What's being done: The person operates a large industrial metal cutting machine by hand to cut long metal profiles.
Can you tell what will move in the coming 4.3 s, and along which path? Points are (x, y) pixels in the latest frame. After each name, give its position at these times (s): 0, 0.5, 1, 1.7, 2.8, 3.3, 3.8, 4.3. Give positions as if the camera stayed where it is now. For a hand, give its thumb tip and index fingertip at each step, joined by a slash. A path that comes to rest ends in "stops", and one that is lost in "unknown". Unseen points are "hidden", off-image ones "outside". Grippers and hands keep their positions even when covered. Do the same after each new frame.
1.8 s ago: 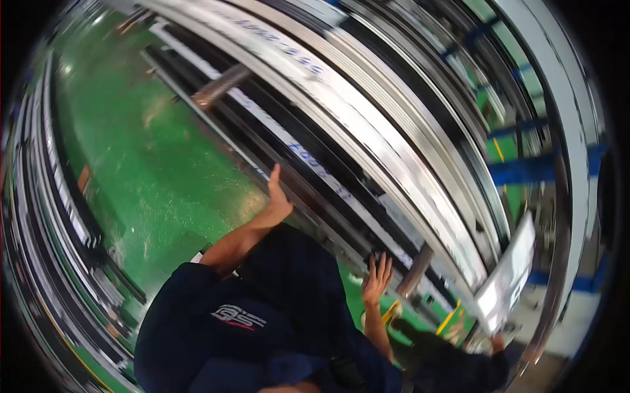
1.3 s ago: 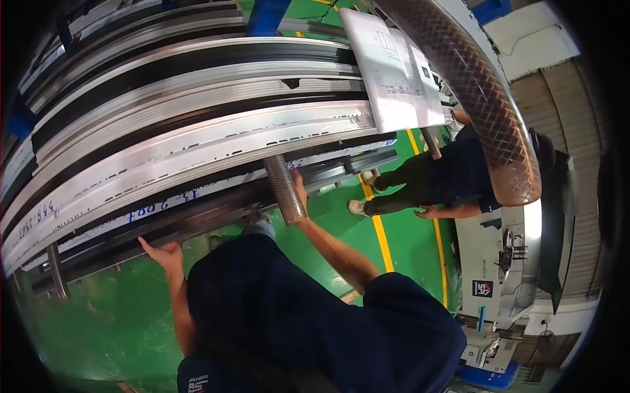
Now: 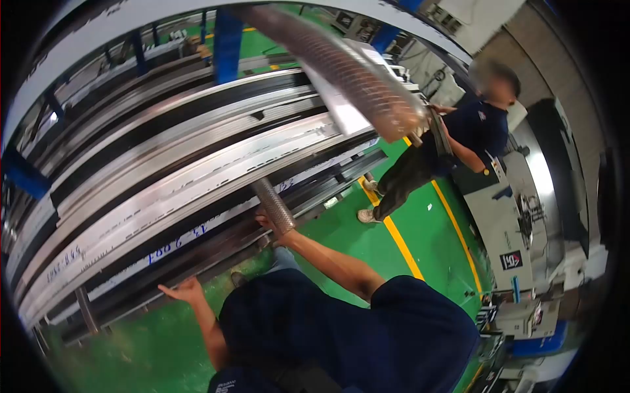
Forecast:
long black metal profile with white film: (123, 20) (123, 20) (123, 20) (214, 22) (240, 59) (277, 28) (474, 8) (422, 198)
left hand: (158, 284)/(164, 268) (158, 271)/(164, 261) (155, 322)/(116, 308) unknown
right hand: (262, 209)/(261, 208) (292, 204)/(302, 211) (378, 32)/outside (386, 5)/outside (555, 133)/(563, 136) unknown

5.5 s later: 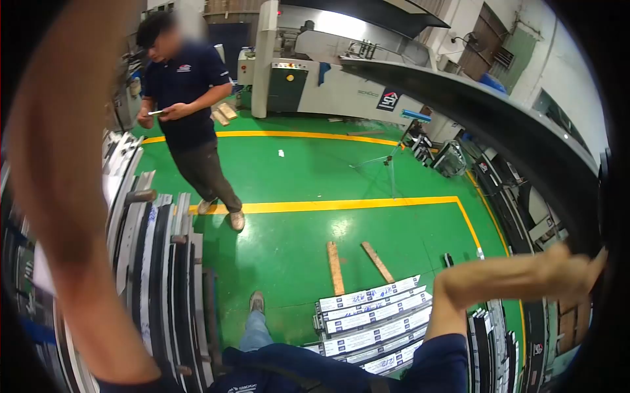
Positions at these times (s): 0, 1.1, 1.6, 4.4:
long black metal profile with white film: hidden (400, 97) (421, 79) (400, 89)

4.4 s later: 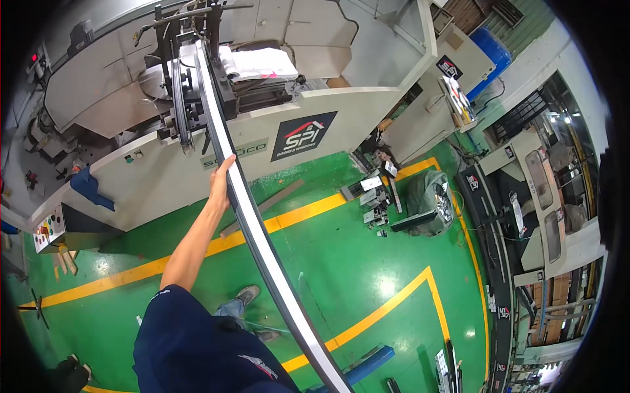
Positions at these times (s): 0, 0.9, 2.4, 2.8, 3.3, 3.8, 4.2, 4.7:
long black metal profile with white film: (290, 305) (290, 288) (255, 227) (243, 187) (235, 163) (230, 147) stops
left hand: (233, 155)/(236, 165) (238, 152)/(239, 161) (176, 312)/(179, 311) (169, 299)/(167, 296) (131, 100)/(135, 98) (173, 83)/(171, 97) (173, 85)/(176, 92) (173, 82)/(177, 89)
right hand: outside (358, 373)/(343, 363) (242, 239)/(253, 214) (229, 180)/(235, 160) (220, 145)/(240, 139) (218, 133)/(234, 133) stops

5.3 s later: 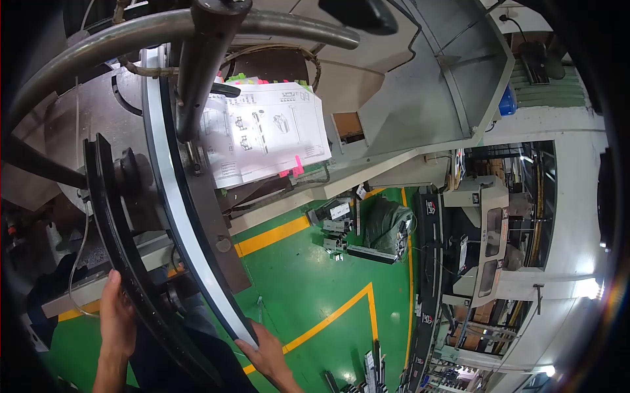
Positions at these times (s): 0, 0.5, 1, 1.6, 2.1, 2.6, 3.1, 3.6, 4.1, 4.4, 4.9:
long black metal profile with white film: (239, 329) (238, 325) outside (255, 387) (256, 379) (257, 373) (253, 364) (254, 359) (256, 360) (254, 360) (251, 376)
short black profile piece: (132, 275) (130, 269) (137, 281) (155, 284) (169, 275) (175, 262) (177, 256) (177, 258) (180, 259) (176, 257) (173, 263)
left hand: (112, 272)/(133, 267) (128, 281)/(134, 269) (136, 284)/(137, 266) (156, 283)/(149, 260) (162, 247)/(166, 238) (169, 230)/(168, 221) (172, 235)/(156, 214) (172, 235)/(154, 214) (178, 241)/(161, 222) (173, 233)/(156, 214) (173, 235)/(156, 215)
right hand: (236, 339)/(249, 318) (245, 337)/(248, 323) outside outside/(214, 370) (222, 368)/(237, 360) (217, 345)/(226, 343) (236, 357)/(254, 347) (250, 356)/(264, 345) (254, 360)/(267, 349) (251, 357)/(264, 346) (247, 365)/(260, 351)

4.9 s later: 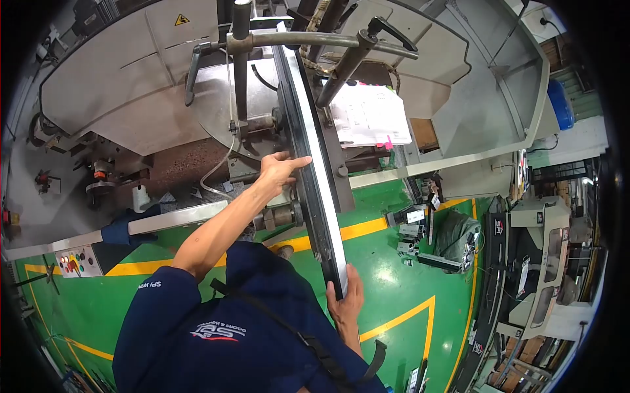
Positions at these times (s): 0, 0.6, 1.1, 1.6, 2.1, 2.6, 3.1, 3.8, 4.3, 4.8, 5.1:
long black metal profile with white film: (340, 283) (337, 288) (335, 272) (336, 264) (335, 251) (338, 268) (336, 291) (283, 385) stops
short black profile piece: (304, 179) (305, 180) (307, 170) (306, 155) (303, 166) (305, 165) (303, 164) (253, 185) stops
left hand: (309, 161)/(288, 157) (308, 160)/(287, 157) (308, 158)/(285, 156) (289, 193)/(279, 168) (198, 227)/(192, 206) (202, 238)/(195, 218) (173, 266)/(168, 253) (136, 317)/(132, 312) (61, 266)/(63, 270) (61, 262)/(64, 262) (62, 262)/(64, 261)
right hand: (334, 283)/(350, 267) (332, 207)/(338, 198) (303, 148)/(322, 146) (302, 148)/(322, 150) (303, 144)/(322, 149) (304, 145)/(322, 147) (302, 146)/(320, 146) (156, 255)/(157, 246) (93, 270)/(98, 256) (89, 261)/(100, 252) (87, 261)/(99, 252)

